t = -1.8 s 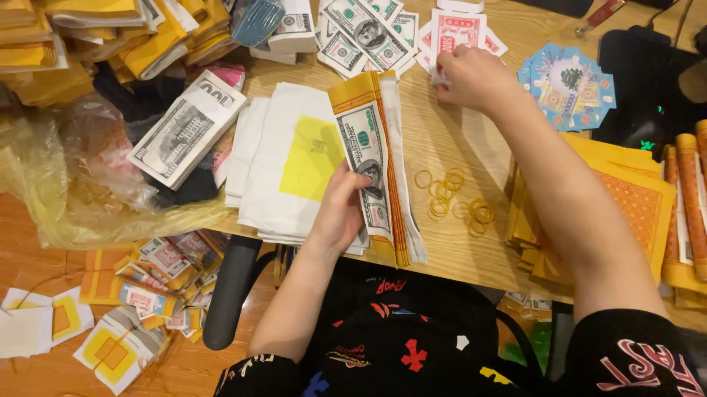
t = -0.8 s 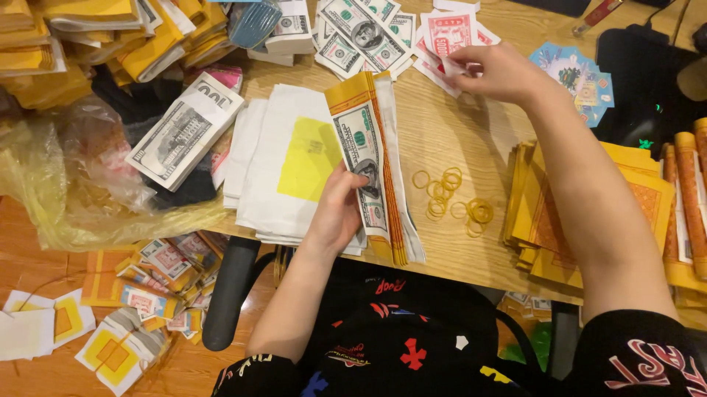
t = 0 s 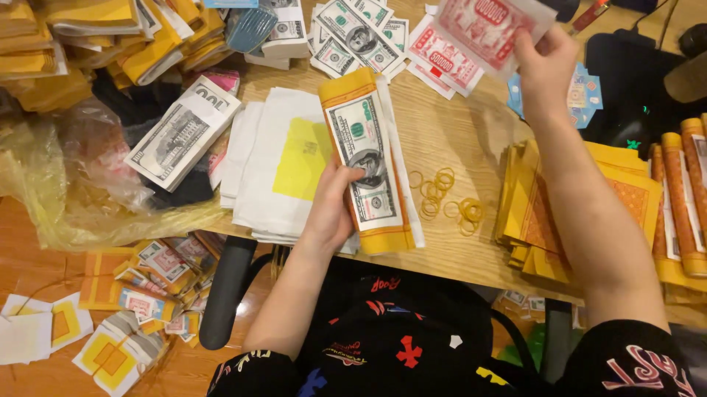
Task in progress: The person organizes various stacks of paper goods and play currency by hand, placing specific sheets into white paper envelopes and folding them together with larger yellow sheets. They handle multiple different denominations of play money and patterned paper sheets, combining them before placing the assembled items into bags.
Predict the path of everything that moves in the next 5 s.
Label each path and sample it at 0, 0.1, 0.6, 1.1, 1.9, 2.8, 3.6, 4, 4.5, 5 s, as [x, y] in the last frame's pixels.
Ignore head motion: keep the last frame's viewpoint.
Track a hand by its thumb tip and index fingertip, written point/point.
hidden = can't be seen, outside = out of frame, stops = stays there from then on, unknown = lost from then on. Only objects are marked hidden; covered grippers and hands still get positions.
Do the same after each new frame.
folded yellow paper bundle with play dollar bill: [369, 161] [370, 158] [418, 177] [413, 157] [436, 200] [438, 224] [442, 232] [483, 226] [452, 199] [464, 226]
red and white 500000 play note: [492, 28] [490, 40] [451, 179] [463, 168] [444, 224] [444, 240] [445, 252] [478, 257] hidden hidden
left hand: [361, 172]/[360, 149] [364, 168]/[359, 143] [391, 162]/[409, 144] [428, 194]/[408, 170] [430, 209]/[423, 177] [430, 211]/[438, 203] [432, 221]/[440, 203] [470, 245]/[445, 212] [470, 244]/[467, 245] [356, 244]/[404, 228]
right hand: [521, 30]/[520, 41] [526, 43]/[516, 41] [484, 168]/[482, 166] [447, 203]/[458, 187] [461, 242]/[448, 211] [472, 218]/[472, 209] [505, 234]/[486, 208] [482, 245]/[498, 222] [475, 227]/[481, 216] [501, 229]/[490, 224]

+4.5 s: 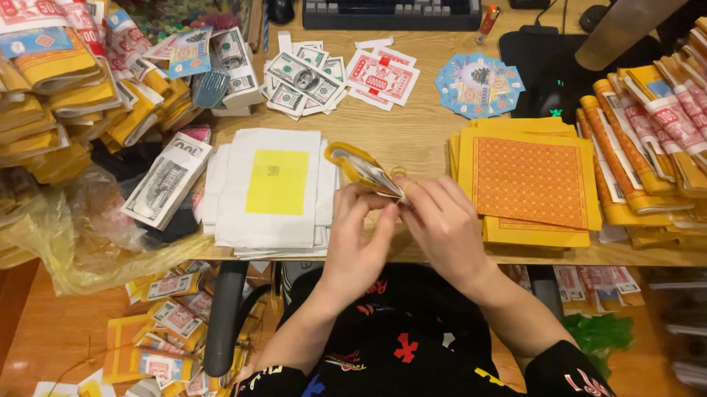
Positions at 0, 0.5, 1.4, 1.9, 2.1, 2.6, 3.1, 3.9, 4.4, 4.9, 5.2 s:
folded yellow paper bundle with play dollar bill: [370, 176] [384, 196] [408, 180] [421, 163] [401, 157] [373, 146] [387, 157] [22, 395] hidden hidden hidden
red and white 500000 play note: hidden hidden [415, 165] [409, 189] [403, 187] [382, 165] [385, 187] [29, 386] hidden hidden hidden
left hand: [392, 209]/[391, 211] [285, 218]/[323, 199] [362, 245]/[379, 174] [333, 166]/[344, 140] [381, 156]/[386, 146] [350, 141]/[356, 146] [358, 176]/[366, 159] outside/[5, 389] [164, 246]/[176, 233] [264, 190]/[211, 165] [234, 187]/[233, 163]
right hand: [399, 198]/[396, 184] [417, 193]/[403, 189] [412, 187]/[405, 180] [427, 168]/[435, 154] [417, 156]/[415, 146] [394, 170]/[388, 160] [406, 161]/[406, 166] [392, 247]/[378, 242] unknown

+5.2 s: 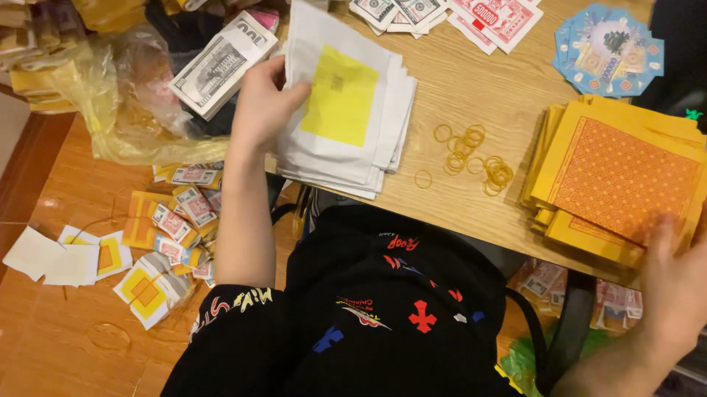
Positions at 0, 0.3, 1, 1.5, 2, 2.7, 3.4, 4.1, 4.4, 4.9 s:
white paper sheets with yellow square: [337, 97] [355, 82] [443, 163] [499, 79] [567, 130] [591, 153] [541, 213] [550, 261] [532, 317] [544, 190]
yellow paper sheets with orange pattern: [626, 180] [626, 180] [638, 177] outside [666, 131] [690, 151] [568, 195] [554, 220] [552, 278] [512, 169]
left hand: [307, 89]/[311, 60] [312, 102]/[316, 65] [407, 160]/[427, 125] [494, 131]/[503, 109] [588, 198]/[635, 125] [618, 253]/[640, 145] [558, 188]/[558, 166] [464, 175]/[501, 205] [525, 220]/[554, 224] [530, 175]/[507, 132]
right hand: [660, 215]/[694, 197] [596, 235]/[624, 198] [633, 230]/[637, 185] outside [579, 199]/[616, 144] [659, 188]/[663, 153] [621, 227]/[582, 173] outside/[637, 219] [653, 250]/[614, 238] [621, 145]/[563, 105]

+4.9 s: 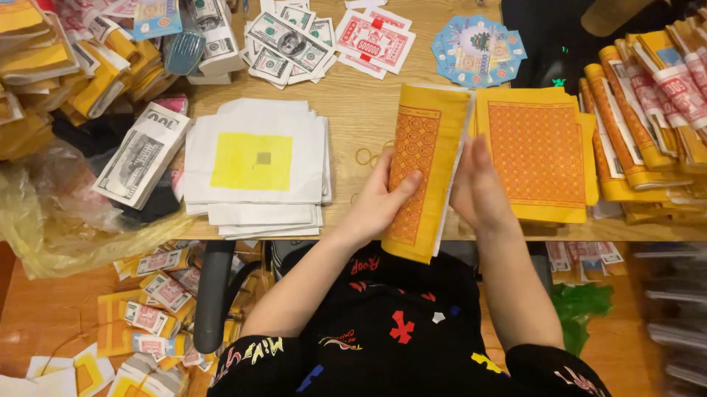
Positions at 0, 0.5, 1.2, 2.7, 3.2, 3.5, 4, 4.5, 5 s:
yellow paper sheets with orange pattern: [425, 171] [464, 133] [505, 126] [377, 152] [336, 147] [341, 129] [316, 149] [308, 156] [315, 148]
play 100 dollar bill: [289, 42] [289, 42] [293, 38] [377, 152] [337, 158] [336, 141] [312, 162] [301, 167] [305, 150]
blue play note: [481, 52] [481, 52] [481, 52] [482, 52] [479, 50] [377, 103] [348, 146] [341, 159] [358, 179]
red and white 500000 play note: [374, 41] [374, 41] [374, 41] [374, 41] [374, 41] [374, 41] [374, 41] [370, 21] [377, 5]
left hand: [425, 175]/[404, 142] [400, 131]/[402, 115] [280, 35]/[283, 25] [372, 157]/[371, 141] [334, 164]/[330, 149] [338, 143]/[335, 119] [314, 162]/[315, 146] [304, 168]/[305, 145] [304, 152]/[306, 135]
right hand: [478, 131]/[432, 110] [448, 121]/[451, 109] [503, 113]/[495, 102] [458, 41]/[493, 29] [492, 41]/[488, 40] [391, 102]/[375, 96] [364, 31]/[366, 42] [372, 59]/[357, 20] outside

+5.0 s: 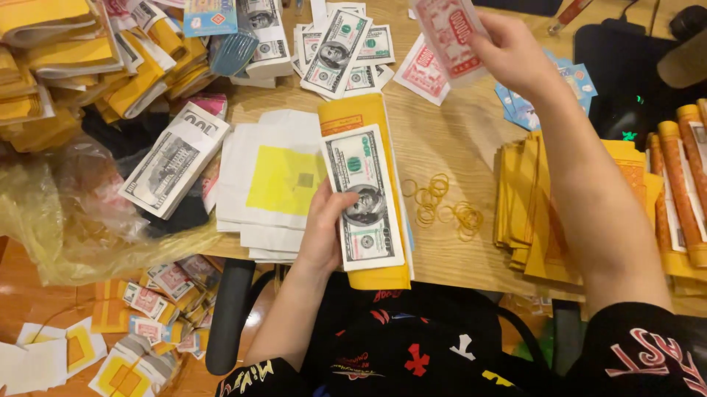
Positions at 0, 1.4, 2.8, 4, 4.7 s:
yellow paper sheets with orange pattern: [367, 190] [437, 204] [387, 218] [415, 231] [420, 250]
play 100 dollar bill: [362, 200] [434, 237] [388, 233] [415, 246] [416, 263]
red and white 500000 play note: [451, 35] [450, 237] [401, 231] [426, 244] [428, 261]
left hand: [356, 196]/[356, 173] [442, 239]/[424, 194] [374, 205]/[383, 193] [408, 218]/[413, 206] [414, 228]/[426, 219]
right hand: [473, 37]/[454, 33] [477, 234]/[488, 201] [459, 207]/[458, 199] [456, 225]/[446, 200] [471, 239]/[461, 241]

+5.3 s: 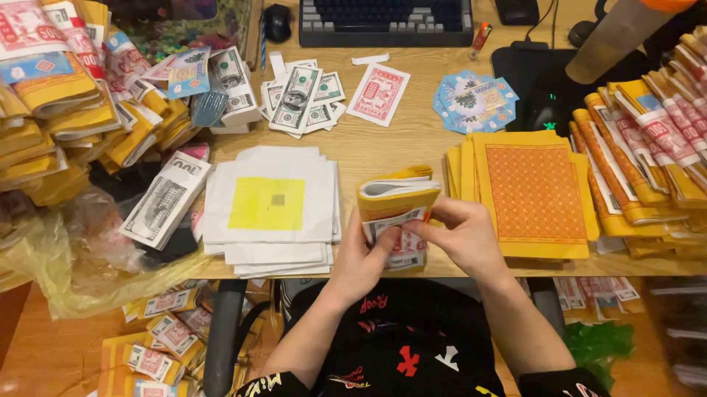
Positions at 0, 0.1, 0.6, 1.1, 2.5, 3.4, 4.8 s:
yellow paper sheets with orange pattern: [398, 215] [399, 213] [385, 171] [414, 204] [372, 176] [382, 194] [365, 214]
play 100 dollar bill: [398, 237] [398, 236] hidden hidden [376, 207] [383, 217] [374, 234]
red and white 500000 play note: [407, 243] [408, 243] [422, 203] hidden [388, 209] [395, 221] [390, 231]
left hand: [396, 228]/[387, 196] [399, 229]/[389, 203] [413, 204]/[404, 204] [292, 226]/[337, 194] [364, 196]/[360, 168] [389, 198]/[385, 187] [389, 203]/[375, 179]
right hand: [405, 230]/[407, 202] [403, 229]/[408, 202] [418, 193]/[418, 186] [403, 221]/[418, 195] [399, 221]/[398, 203] [395, 225]/[392, 206] [386, 247]/[396, 238]

